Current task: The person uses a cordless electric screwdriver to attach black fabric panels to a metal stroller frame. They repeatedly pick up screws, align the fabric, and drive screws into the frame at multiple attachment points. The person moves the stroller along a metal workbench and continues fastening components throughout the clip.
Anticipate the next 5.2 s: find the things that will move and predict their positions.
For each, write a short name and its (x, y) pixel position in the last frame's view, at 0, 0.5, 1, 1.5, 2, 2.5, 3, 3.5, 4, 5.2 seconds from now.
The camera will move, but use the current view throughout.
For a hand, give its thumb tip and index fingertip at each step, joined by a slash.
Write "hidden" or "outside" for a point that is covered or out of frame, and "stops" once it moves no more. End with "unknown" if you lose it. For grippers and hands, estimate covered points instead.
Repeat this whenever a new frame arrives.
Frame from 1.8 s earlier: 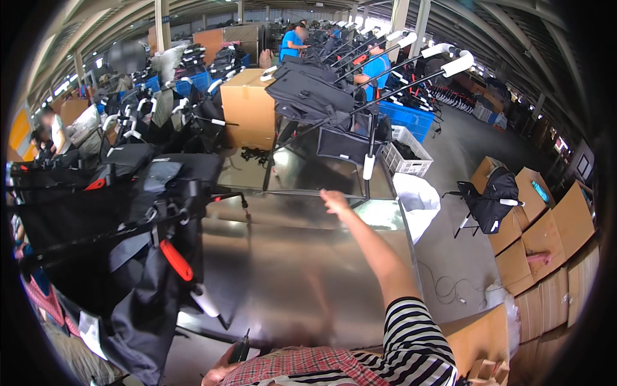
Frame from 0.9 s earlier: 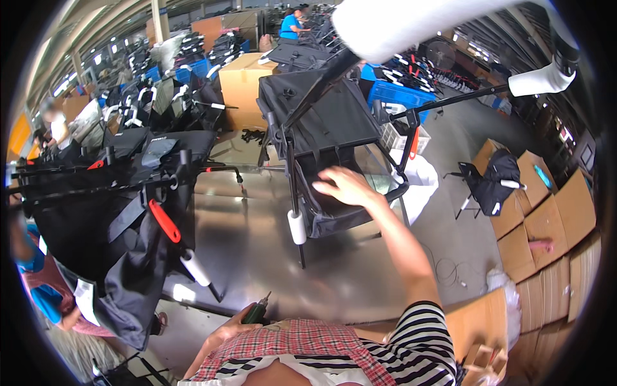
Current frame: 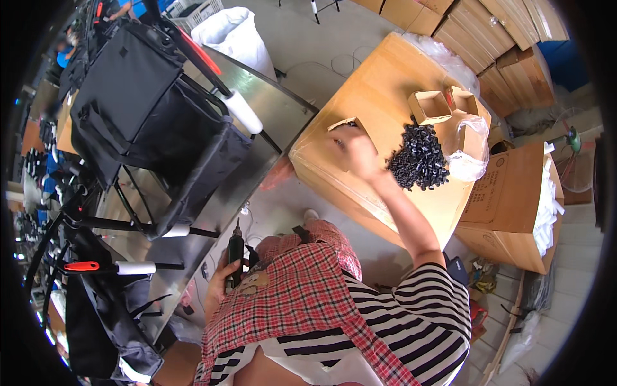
green electric screwdriver: (235, 255) (253, 250) (252, 255) (182, 275) (156, 295) (130, 302) (115, 287) (100, 255) (128, 263) (206, 280)
black stroller with fabric seat: (145, 111) (145, 111) (145, 111) (145, 111) (145, 111) (145, 111) (104, 129) (61, 200) (111, 137) (159, 75)
small black screw with cap: hidden hidden hidden (193, 150) (144, 188) (107, 214) (95, 210) hidden hidden (194, 265)
left hand: (238, 264)/(236, 246) (256, 258)/(253, 243) (258, 263)/(250, 245) (214, 310)/(167, 242) (181, 322)/(139, 264) (148, 337)/(121, 270) (127, 316)/(106, 259) (102, 271)/(88, 227) (136, 277)/(116, 241) (210, 283)/(202, 271)
right hand: (325, 151)/(323, 143) (355, 154)/(358, 148) (355, 149)/(357, 144) (179, 177)/(167, 168) (129, 220)/(117, 221) (89, 183)/(84, 181) (97, 138)/(105, 137) (136, 227)/(137, 217) (92, 149)/(85, 146) (170, 200)/(168, 195)

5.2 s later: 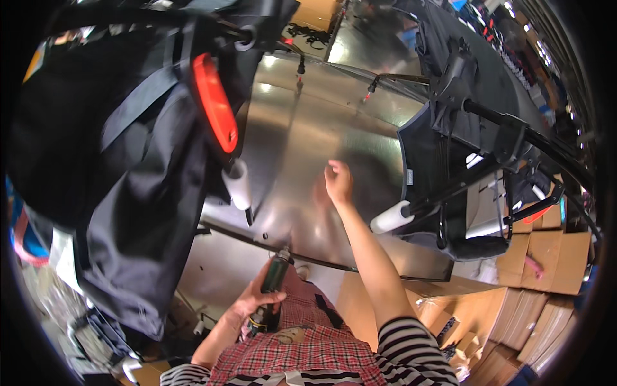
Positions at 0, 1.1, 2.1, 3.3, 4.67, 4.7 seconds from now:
green electric screwdriver: (274, 278) (259, 267) (259, 309) (283, 331) (450, 198) (450, 200)
small black screw with cap: (265, 235) (265, 235) (265, 235) (323, 255) (490, 96) (489, 95)
left hand: (286, 298)/(272, 259) (268, 298)/(259, 244) (266, 337)/(260, 282) (286, 368)/(290, 290) (444, 258)/(450, 140) (443, 260)/(448, 138)
right hand: (327, 169)/(331, 163) (283, 199)/(278, 203) (279, 246)/(278, 251) (324, 268)/(323, 257) (412, 282)/(416, 276) (426, 274)/(428, 265)

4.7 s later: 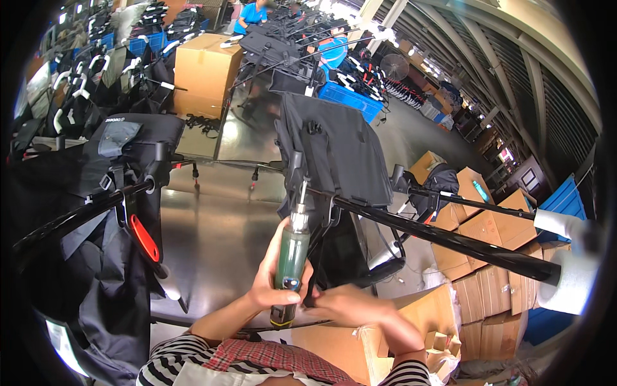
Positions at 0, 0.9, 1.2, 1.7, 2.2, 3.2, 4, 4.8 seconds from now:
green electric screwdriver: (292, 260) (290, 291) (289, 344) (299, 365) (304, 346) (384, 356) (398, 354) (373, 356)
black stroller with fabric seat: (337, 193) (379, 203) (361, 248) (371, 258) (377, 251) (391, 253) (392, 253) (351, 249)
small black screw with cap: (307, 179) (290, 203) (287, 292) (304, 335) (318, 294) (483, 287) (493, 278) hidden
left hand: (297, 297)/(285, 219) (311, 331)/(264, 239) (321, 381)/(263, 296) outside/(273, 325) (337, 376)/(267, 296) outside/(391, 302) outside/(404, 295) outside/(381, 331)
right hand: (315, 309)/(316, 303) (445, 183)/(473, 133) (378, 345)/(372, 307) (467, 177)/(457, 165) (473, 215)/(471, 202) (463, 245)/(473, 235) (468, 250)/(480, 235) (384, 336)/(386, 334)

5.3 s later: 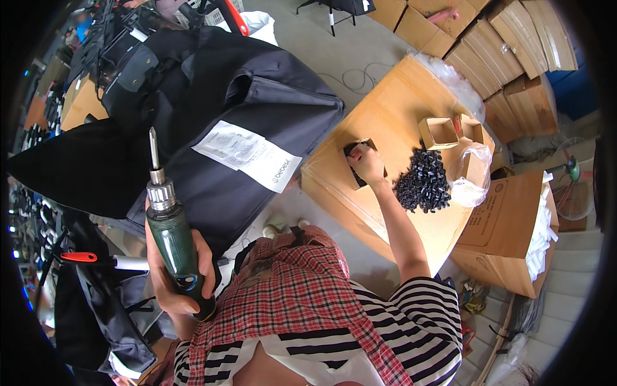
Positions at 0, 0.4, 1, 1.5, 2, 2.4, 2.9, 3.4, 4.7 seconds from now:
green electric screwdriver: (176, 245) (176, 245) (158, 274) (143, 285) (141, 291) (71, 295) (70, 278) (69, 252) (40, 208)
black stroller with fabric seat: (202, 116) (202, 116) (202, 116) (202, 116) (202, 116) (202, 116) (181, 96) (178, 98) (114, 132)
small black screw with cap: hidden (358, 150) (132, 124) (95, 166) (73, 207) hidden hidden hidden hidden
left hand: (198, 302)/(161, 195) (196, 300)/(163, 185) (203, 334)/(141, 209) (186, 341)/(123, 224) (176, 345)/(118, 228) (102, 341)/(53, 251) (95, 314)/(56, 242) (87, 281)/(56, 220) (44, 215)/(24, 196)
right hand: (348, 160)/(353, 157) (356, 152)/(359, 151) (147, 133)/(125, 121) (110, 167)/(84, 164) (83, 197)/(60, 213) (127, 286)/(97, 271) (55, 194)/(55, 185) (49, 140)/(45, 130) unknown

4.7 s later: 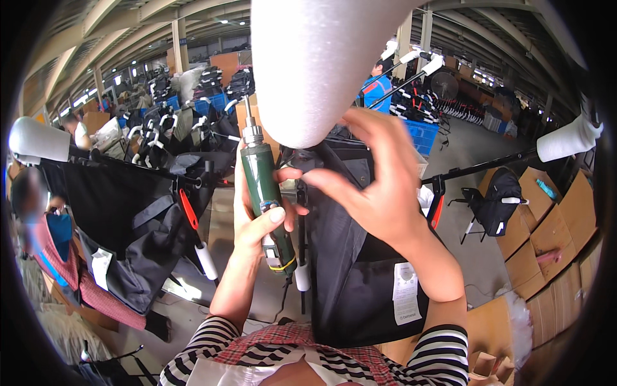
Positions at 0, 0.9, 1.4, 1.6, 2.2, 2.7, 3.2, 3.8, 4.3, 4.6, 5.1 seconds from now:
green electric screwdriver: (263, 188) (284, 261) (298, 261) (286, 275) (281, 320) (329, 262) (331, 262) (335, 252) (337, 253) (336, 255) (337, 244)
black stroller with fabric seat: (357, 232) (351, 235) (361, 242) (355, 240) (380, 253) (381, 203) (409, 209) (409, 209) (409, 209) (404, 198) (405, 190)
small black screw with cap: (246, 94) (308, 173) (310, 168) hidden hidden hidden hidden hidden hidden hidden hidden
black strap with buckle: hidden hidden hidden hidden hidden (338, 269) (429, 259) (468, 273) (442, 308) (403, 267) (416, 261)
left hand: (281, 211)/(244, 147) (304, 299)/(282, 214) (310, 292)/(298, 216) (301, 306)/(288, 229) (303, 344)/(327, 314) (322, 302)/(348, 223) (323, 295)/(348, 221) (332, 282)/(347, 208) (331, 287)/(351, 212) (333, 288)/(351, 212) (338, 274)/(352, 201)
right hand: (315, 171)/(338, 130) (315, 172)/(312, 146) (324, 172)/(319, 152) (333, 202)/(335, 175) (512, 244)/(507, 237) (352, 274)/(352, 279) (497, 277)/(494, 267) (568, 290)/(569, 287) (516, 241)/(511, 243) (427, 209)/(432, 204) (435, 212)/(435, 191)

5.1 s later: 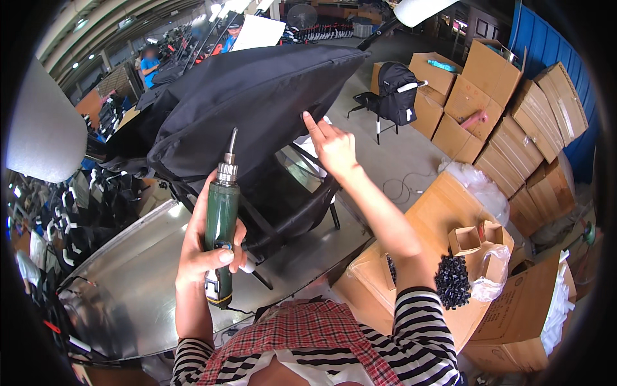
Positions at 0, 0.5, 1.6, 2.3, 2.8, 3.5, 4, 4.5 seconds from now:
green electric screwdriver: (221, 224) (222, 212) (221, 207) (221, 208) (223, 211) (222, 209) (224, 209) (225, 217)
left hand: (234, 255)/(215, 172) (236, 242)/(215, 162) (236, 236)/(217, 155) (236, 236)/(220, 156) (237, 237)/(221, 158) (235, 236)/(218, 156) (239, 237)/(221, 158) (243, 242)/(216, 164)
right hand: (318, 133)/(306, 113) (323, 134)/(307, 118) (323, 132)/(324, 125) (326, 143)/(327, 140) (306, 113)/(308, 109) (308, 111)/(311, 113) (316, 112)/(326, 107) (330, 117)/(325, 113)

